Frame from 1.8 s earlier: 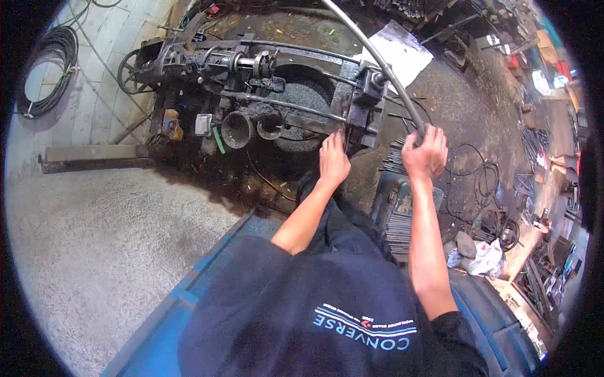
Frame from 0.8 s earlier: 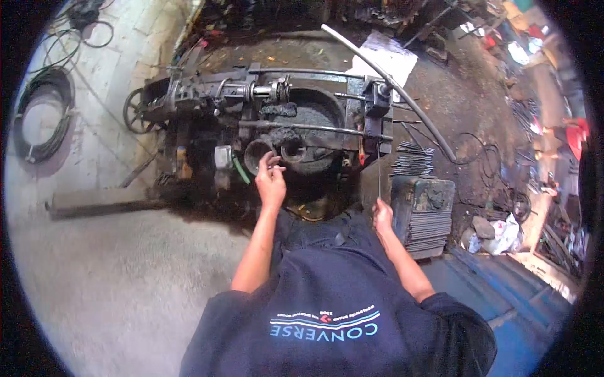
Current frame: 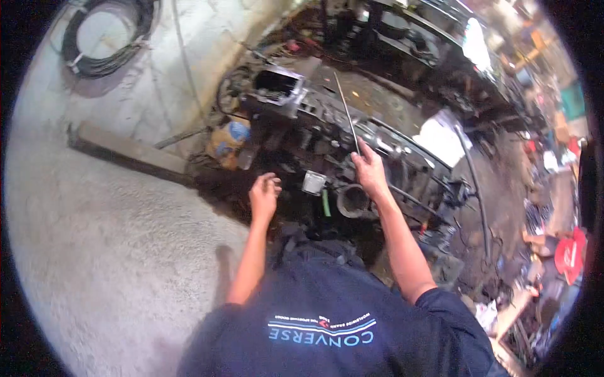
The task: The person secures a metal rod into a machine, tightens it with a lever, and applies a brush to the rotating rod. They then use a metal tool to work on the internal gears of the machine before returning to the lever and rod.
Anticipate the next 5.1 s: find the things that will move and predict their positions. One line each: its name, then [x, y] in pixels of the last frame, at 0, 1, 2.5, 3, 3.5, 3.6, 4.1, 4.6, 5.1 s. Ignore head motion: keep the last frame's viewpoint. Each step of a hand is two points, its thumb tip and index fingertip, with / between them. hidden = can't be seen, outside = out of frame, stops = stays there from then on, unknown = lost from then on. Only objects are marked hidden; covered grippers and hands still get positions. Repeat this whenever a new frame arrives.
thin metal rod tool: [347, 115] [257, 97] [230, 92] [231, 86] [259, 84] [264, 83] [262, 88] [391, 161] [431, 239]
spoked pulley wheel: [232, 92] [236, 78] [235, 82] [234, 81] [233, 85] stops
left hand: [272, 180]/[274, 174] [226, 76]/[222, 75] [221, 86]/[218, 84] [222, 86]/[219, 84] [220, 94]/[216, 88] [219, 94]/[216, 90] [221, 111]/[215, 107] [254, 153]/[256, 155] [314, 200]/[315, 204]
right hand: [352, 156]/[357, 138] [262, 125]/[272, 113] [259, 122]/[271, 112] [271, 102]/[273, 100] [256, 72]/[261, 73] [309, 87]/[313, 88] [305, 123]/[312, 127] [392, 190]/[380, 199] [420, 261]/[411, 270]

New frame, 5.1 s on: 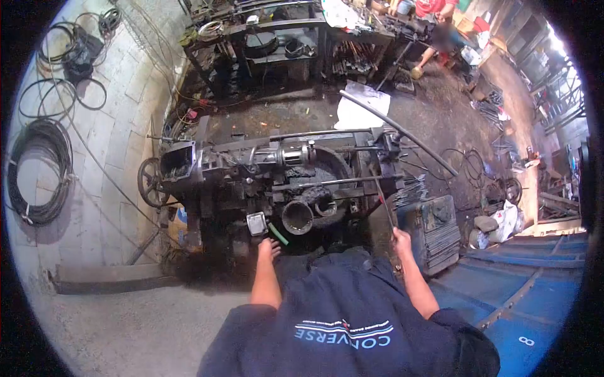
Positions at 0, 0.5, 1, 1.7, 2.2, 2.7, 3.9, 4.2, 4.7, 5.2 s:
long metal lever bar: [403, 130] [403, 130] [403, 130] [397, 129] [383, 129] [361, 132] stops
thin metal rod tool: [385, 203] [400, 201] [395, 200] [388, 199] stops
green switch handle: [278, 234] [276, 233] [274, 230] [270, 224] stops
left hand: [268, 238]/[273, 240] [278, 232]/[280, 234] [272, 224]/[275, 225] [278, 223]/[269, 227] stops
right hand: [394, 228]/[392, 240] [402, 218]/[403, 222] [395, 195]/[396, 191] [439, 154]/[440, 162] [425, 160]/[429, 168] [405, 161]/[410, 168] stops

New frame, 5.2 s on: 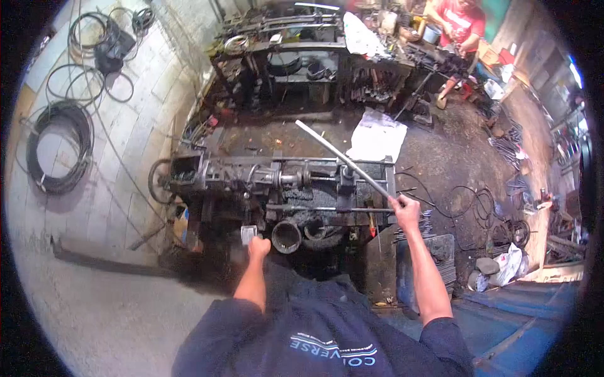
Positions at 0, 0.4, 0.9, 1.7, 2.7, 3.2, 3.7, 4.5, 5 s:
left hand: [265, 242]/[261, 242] [265, 242]/[261, 242] [315, 211]/[322, 215] [339, 218]/[336, 220] [333, 216]/[334, 217] [341, 215]/[340, 216] [335, 213]/[345, 218] [257, 244]/[251, 239] [267, 247]/[258, 241]
right hand: [390, 199]/[397, 205] [393, 197]/[397, 205] [391, 200]/[392, 203] [389, 204]/[387, 187] [388, 205]/[386, 187] [388, 203]/[388, 193] [390, 206]/[396, 198] [390, 206]/[395, 202] [387, 205]/[394, 204]

